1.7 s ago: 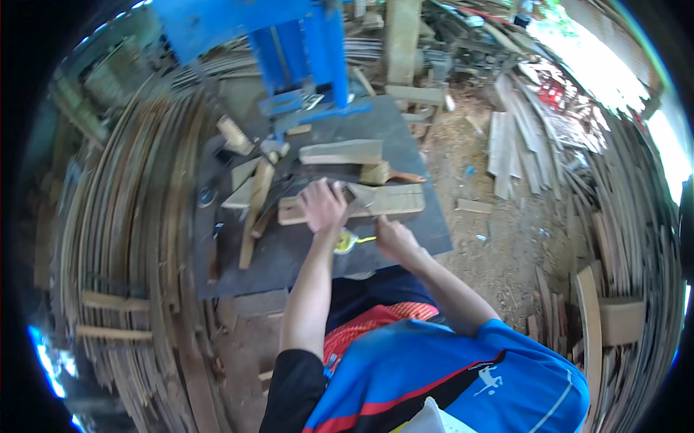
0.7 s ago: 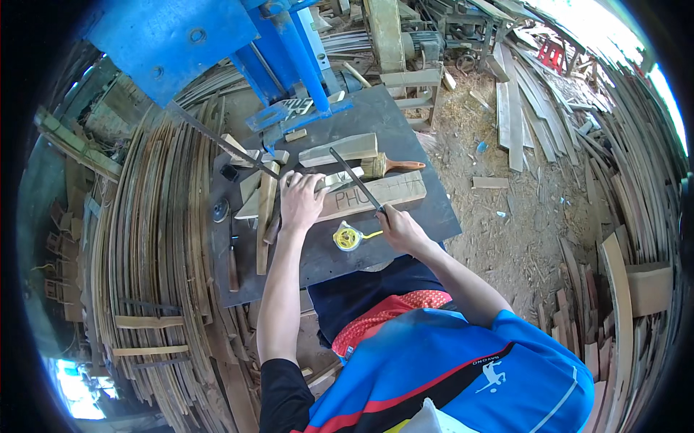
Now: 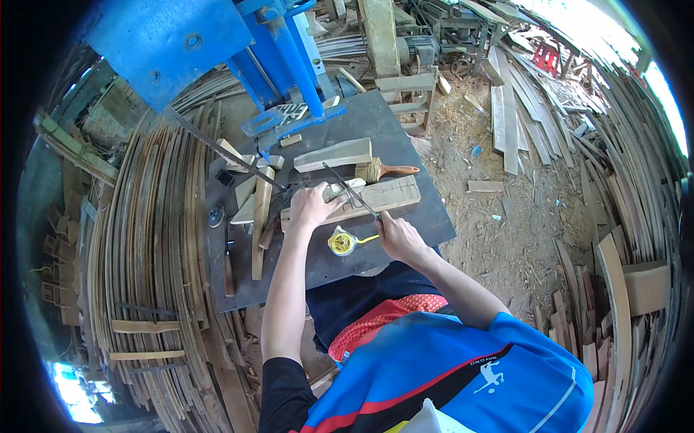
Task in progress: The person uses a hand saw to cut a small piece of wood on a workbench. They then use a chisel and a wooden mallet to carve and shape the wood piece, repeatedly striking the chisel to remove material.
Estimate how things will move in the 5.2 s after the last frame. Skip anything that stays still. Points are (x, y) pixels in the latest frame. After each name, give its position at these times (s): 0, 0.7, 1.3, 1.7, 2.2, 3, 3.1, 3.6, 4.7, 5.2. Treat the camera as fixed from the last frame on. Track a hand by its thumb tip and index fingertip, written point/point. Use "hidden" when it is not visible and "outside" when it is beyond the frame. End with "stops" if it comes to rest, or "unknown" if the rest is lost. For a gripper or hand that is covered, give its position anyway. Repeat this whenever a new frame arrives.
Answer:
long metal file: (352, 192) (356, 193) (359, 199) (348, 183) (360, 181) (347, 208) (340, 211) (330, 184) (335, 183) (337, 182)
small pointed wood piece: (340, 192) (341, 190) (342, 192) (345, 191) (340, 185) (327, 208) (324, 210) (327, 190) stops
left hand: (347, 200)/(325, 189) (345, 198)/(327, 190) (344, 199)/(330, 187) (348, 198)/(333, 188) (349, 192)/(337, 184) (328, 219)/(318, 201) (327, 220)/(314, 203) (328, 204)/(317, 194) (332, 202)/(320, 193) (333, 202)/(319, 195)
right hand: (378, 223)/(386, 222) (379, 225)/(388, 224) (380, 221)/(387, 220) (373, 211)/(382, 214) (382, 204)/(389, 203) (353, 220)/(358, 218) (349, 222)/(356, 222) (352, 205)/(358, 202) (360, 206)/(371, 206) (363, 205)/(372, 206)

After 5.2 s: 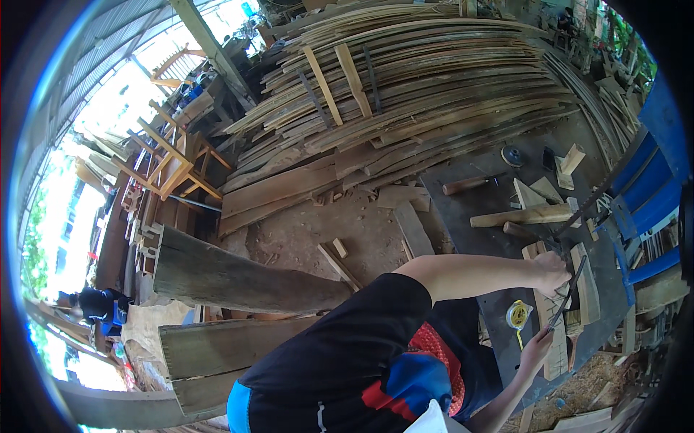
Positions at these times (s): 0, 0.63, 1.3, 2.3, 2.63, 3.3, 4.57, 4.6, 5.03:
long metal file: (567, 294) (553, 313) (567, 300) (574, 289) (573, 293) (569, 306) (565, 325) (566, 321) (577, 292)
small pointed wood piece: (562, 288) (558, 292) (561, 299) (565, 294) (563, 294) (568, 299) (564, 297) (564, 298) (562, 303)
left hand: (551, 295)/(556, 278) (554, 300)/(558, 278) (555, 302)/(562, 282) (559, 295)/(570, 276) (558, 299)/(570, 277) (560, 302)/(567, 283) (558, 305)/(570, 279) (558, 306)/(570, 280) (555, 313)/(565, 288)
right hand: (548, 326)/(543, 331) (539, 332)/(536, 335) (545, 331)/(540, 338) (556, 318)/(551, 324) (551, 324)/(546, 330) (543, 332)/(538, 339) (539, 358)/(532, 365) (541, 353)/(534, 360) (555, 320)/(552, 326)

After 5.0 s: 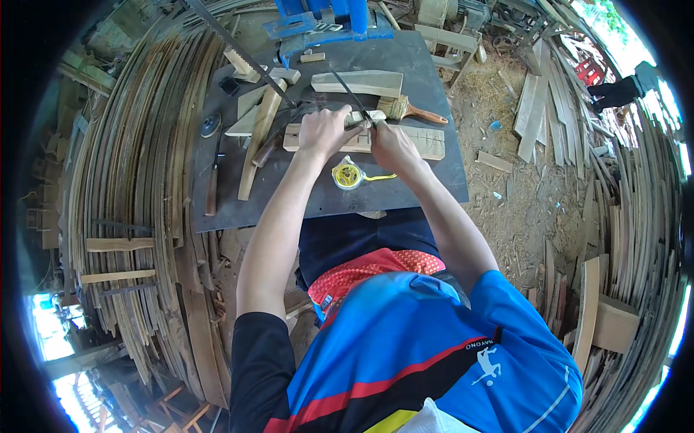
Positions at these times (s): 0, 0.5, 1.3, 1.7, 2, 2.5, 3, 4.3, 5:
long metal file: (354, 99) (384, 140) (383, 139) (383, 138) (382, 138) (396, 133) (380, 117) (375, 109) (366, 102)
left hand: (365, 130)/(345, 112) (355, 118)/(336, 101) (350, 121)/(334, 100) (349, 121)/(334, 101) (351, 121)/(333, 103) (358, 120)/(342, 112) (360, 121)/(344, 114) (368, 126)/(356, 113) (356, 124)/(351, 112)
right hand: (373, 132)/(381, 136) (404, 176)/(410, 183) (409, 176)/(418, 184) (407, 173)/(416, 180) (406, 174)/(415, 181) (419, 159)/(427, 166) (402, 149)/(406, 150) (392, 138)/(398, 140) (382, 128)/(391, 133)

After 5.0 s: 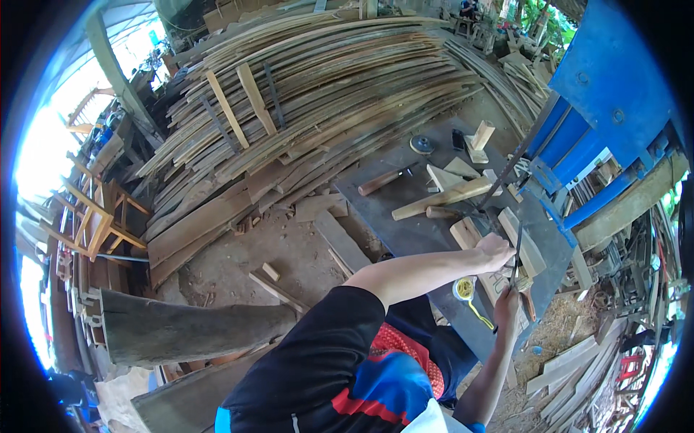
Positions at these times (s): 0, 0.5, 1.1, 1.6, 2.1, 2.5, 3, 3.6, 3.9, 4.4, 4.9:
long metal file: (516, 260) (516, 263) (513, 280) (512, 283) (511, 281) (512, 279) (510, 293) (509, 292) (516, 266) (516, 268) (519, 271)
right hand: (507, 285)/(505, 292) (506, 293)/(504, 298) (500, 308)/(498, 313) (499, 313)/(497, 320) (498, 311)/(495, 317) (500, 308)/(496, 315) (500, 318)/(496, 324) (497, 322)/(493, 327) (501, 300)/(499, 301) (505, 299)/(502, 306) (506, 299)/(502, 311)

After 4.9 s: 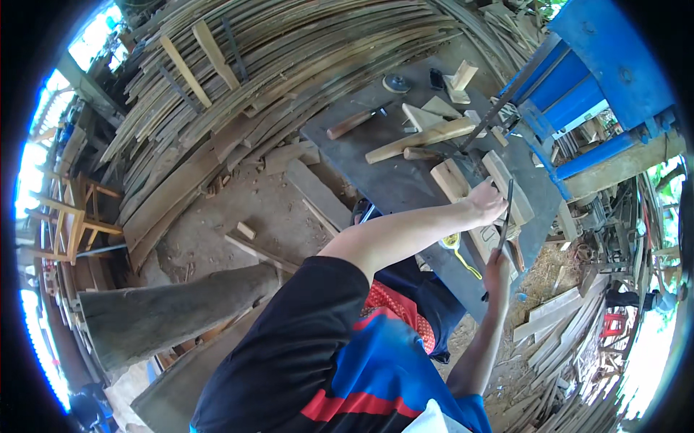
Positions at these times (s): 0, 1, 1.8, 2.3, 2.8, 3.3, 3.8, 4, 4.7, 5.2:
long metal file: (506, 219) (502, 225) (504, 205) (500, 203) (504, 213) (501, 214) (497, 220) (488, 239) (502, 205) (502, 206)
left hand: (493, 213)/(494, 206) (488, 224)/(483, 211) (489, 220)/(481, 204) (488, 222)/(480, 203) (489, 222)/(482, 206) (490, 220)/(481, 205) (487, 221)/(480, 201) (486, 223)/(482, 202) stops
right hand: (494, 248)/(489, 260) (492, 256)/(489, 260) (492, 237)/(486, 241) (488, 240)/(484, 242) (492, 240)/(490, 247) (489, 246)/(485, 252) (484, 252)/(480, 260) (479, 265)/(476, 271) (487, 237)/(482, 244) (487, 243)/(483, 248)

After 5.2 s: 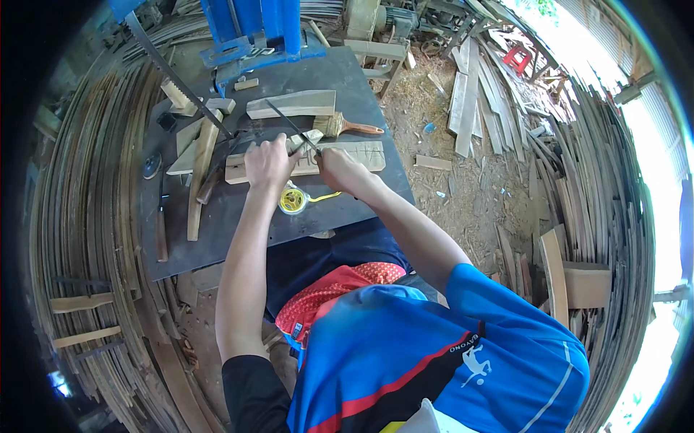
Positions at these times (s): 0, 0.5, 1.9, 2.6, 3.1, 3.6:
long metal file: (295, 128) (302, 131) (334, 161) (294, 148) (291, 148) (302, 144)
small pointed wood piece: (303, 141) (306, 144) (282, 164) (289, 159) (290, 159) (287, 147)
left hand: (298, 153)/(282, 147) (305, 154)/(288, 151) (286, 157)/(266, 146) (266, 134)/(260, 147) (268, 132)/(262, 148) (268, 117)/(259, 136)
right hand: (322, 162)/(327, 168) (325, 164)/(330, 169) (360, 196)/(369, 199) (329, 180)/(332, 175) (314, 172)/(317, 168) (324, 169)/(327, 167)

